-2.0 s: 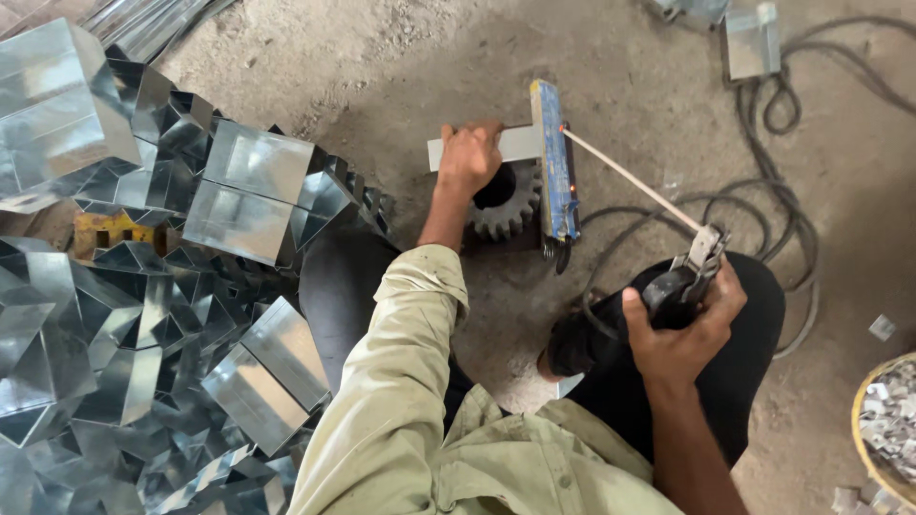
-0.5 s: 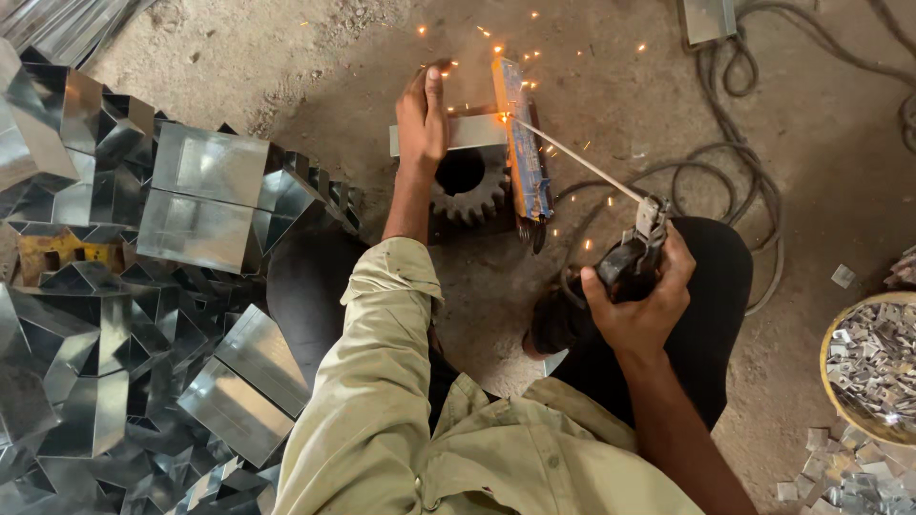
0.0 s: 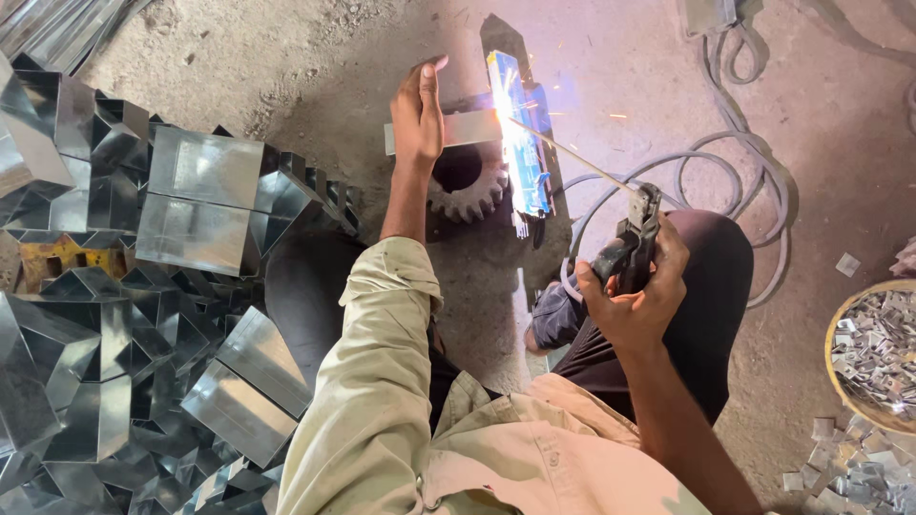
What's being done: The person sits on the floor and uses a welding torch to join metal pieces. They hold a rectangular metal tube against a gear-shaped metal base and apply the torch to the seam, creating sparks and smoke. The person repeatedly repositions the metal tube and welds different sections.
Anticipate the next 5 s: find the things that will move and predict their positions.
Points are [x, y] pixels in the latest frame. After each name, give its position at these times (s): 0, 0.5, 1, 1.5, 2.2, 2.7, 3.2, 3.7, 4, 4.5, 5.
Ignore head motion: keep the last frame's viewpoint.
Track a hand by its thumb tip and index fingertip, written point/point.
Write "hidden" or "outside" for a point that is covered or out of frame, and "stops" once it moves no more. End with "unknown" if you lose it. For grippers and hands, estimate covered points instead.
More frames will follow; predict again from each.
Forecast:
rectangular sheet-metal tube: [444, 130] [444, 130] [444, 130] [444, 130] [444, 130] [444, 130] [444, 130] [444, 130] [444, 130] [444, 130] [557, 37]
left hand: [423, 65]/[440, 57] [407, 62]/[419, 45] [474, 156]/[458, 119] [451, 110]/[429, 98] [425, 97]/[421, 112] [401, 83]/[408, 100] [403, 82]/[409, 100] [404, 80]/[408, 94] [400, 84]/[409, 90] [438, 104]/[437, 105] [457, 12]/outside
right hand: [582, 262]/[655, 215] [594, 261]/[676, 222] [597, 264]/[682, 223] [593, 265]/[674, 225] [589, 270]/[669, 228] [594, 266]/[674, 223] [587, 266]/[669, 225] [593, 267]/[666, 230] [595, 269]/[681, 226] [625, 266]/[734, 251] [677, 266]/[787, 283]

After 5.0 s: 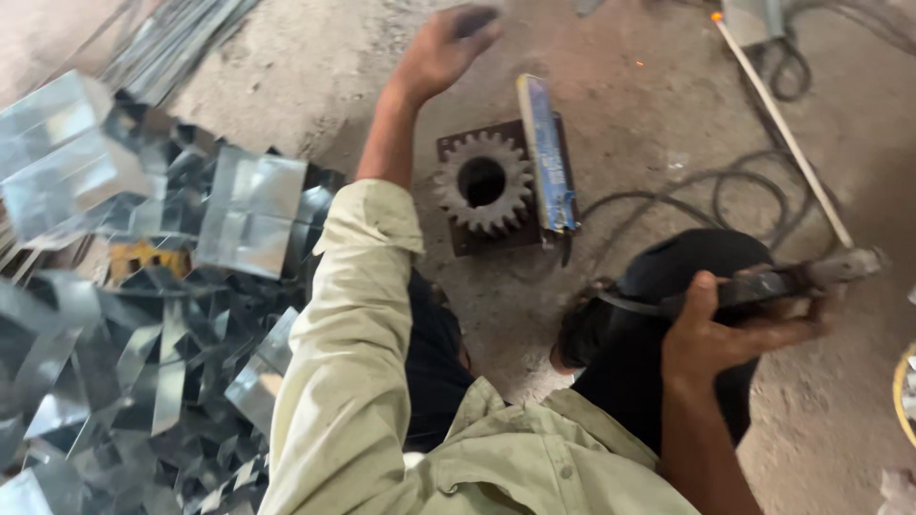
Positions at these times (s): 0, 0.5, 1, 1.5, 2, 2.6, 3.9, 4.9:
rectangular sheet-metal tube: [572, 54] outside [638, 55] hidden hidden hidden hidden hidden
left hand: [494, 30]/[490, 12] [295, 136]/[288, 160] [312, 129]/[309, 124] [504, 164]/[493, 118] [527, 136]/[514, 91] [515, 87]/[517, 66] [533, 85]/[537, 56] [507, 114]/[501, 104]
right hand: [705, 277]/[829, 300] [668, 252]/[777, 255] [669, 269]/[777, 269] [632, 278]/[735, 255] [617, 284]/[709, 253] [618, 281]/[706, 247] [624, 283]/[710, 255] [634, 279]/[728, 260]

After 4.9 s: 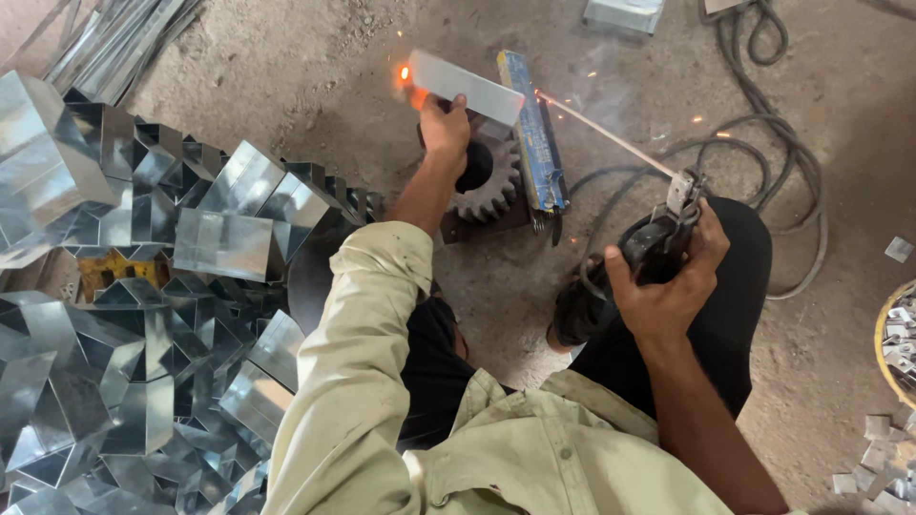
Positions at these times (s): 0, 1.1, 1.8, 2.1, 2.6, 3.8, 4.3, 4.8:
left hand: [462, 95]/[455, 85] [443, 112]/[442, 118] [411, 98]/[412, 113] [411, 97]/[412, 109] [420, 97]/[411, 101] [462, 130]/[450, 119] [456, 106]/[461, 99] [455, 89]/[458, 80]
right hand: [610, 245]/[699, 211] [573, 251]/[653, 199] [581, 248]/[659, 195] [573, 248]/[650, 198] [575, 249]/[653, 198] [587, 241]/[671, 191] [584, 242]/[665, 194] [572, 242]/[651, 192]

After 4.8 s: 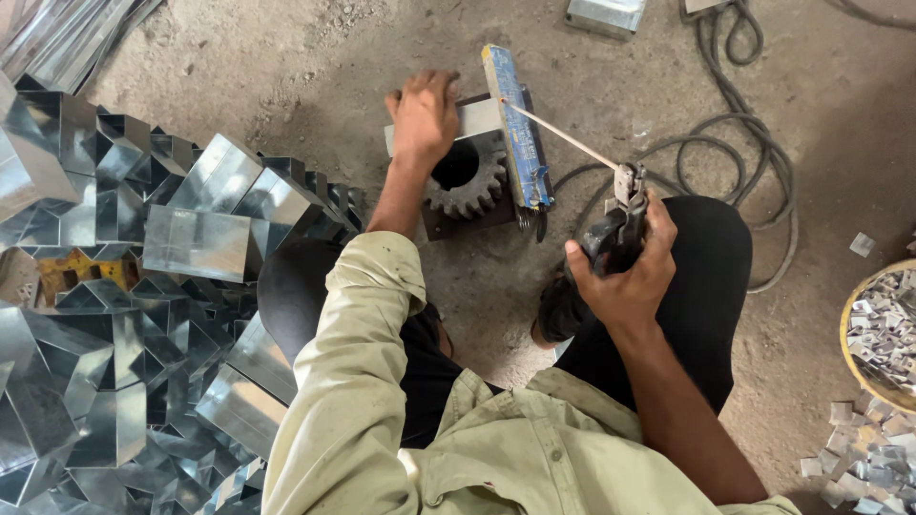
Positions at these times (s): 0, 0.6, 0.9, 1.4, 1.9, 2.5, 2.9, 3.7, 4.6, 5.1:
left hand: [451, 87]/[454, 77] [441, 57]/[443, 54] [444, 56]/[443, 45] [445, 54]/[447, 43] [408, 34]/[408, 20] [459, 101]/[434, 96] [435, 102]/[434, 101] [443, 102]/[447, 113] [406, 102]/[432, 111] outside
right hand: [570, 243]/[650, 196] [575, 246]/[655, 201] [571, 245]/[653, 200] [576, 245]/[657, 195] [587, 240]/[674, 197] [584, 237]/[671, 195] [578, 246]/[661, 201] [572, 242]/[651, 199] [587, 238]/[676, 196] [628, 254]/[737, 263]

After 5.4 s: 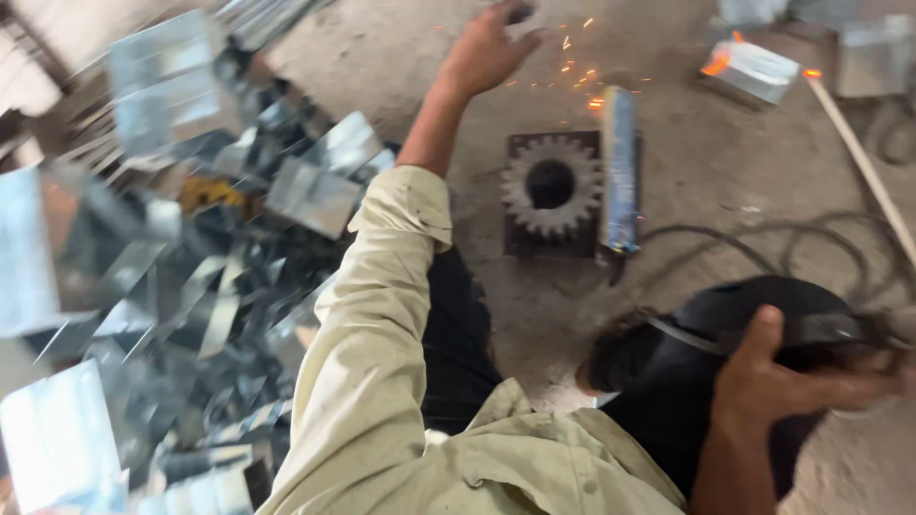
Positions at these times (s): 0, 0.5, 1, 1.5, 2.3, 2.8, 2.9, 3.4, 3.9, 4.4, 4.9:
left hand: [540, 33]/[527, 8] [329, 154]/[322, 151] [473, 119]/[449, 78] [573, 173]/[589, 131] [577, 67]/[579, 51] stops
right hand: [759, 324]/[896, 382] [665, 274]/[774, 265] [660, 278]/[774, 265] [652, 286]/[765, 263] [658, 283]/[759, 256] stops

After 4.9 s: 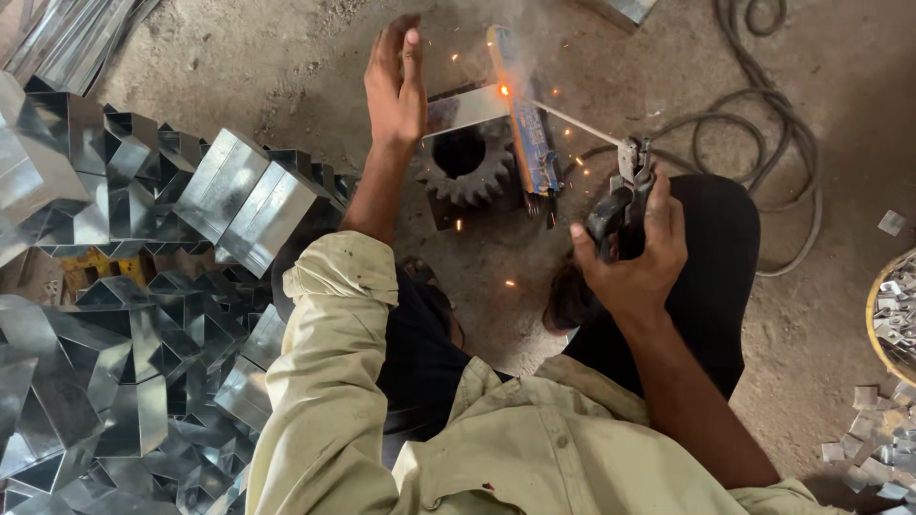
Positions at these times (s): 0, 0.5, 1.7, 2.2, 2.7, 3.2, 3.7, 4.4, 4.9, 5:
left hand: [409, 36]/[413, 18] [412, 35]/[414, 13] [414, 91]/[401, 86] [436, 98]/[423, 97] [432, 89]/[435, 111] [418, 80]/[421, 87] [409, 84]/[417, 88] [445, 99]/[459, 105] [442, 114]/[457, 86] [449, 112]/[464, 93]

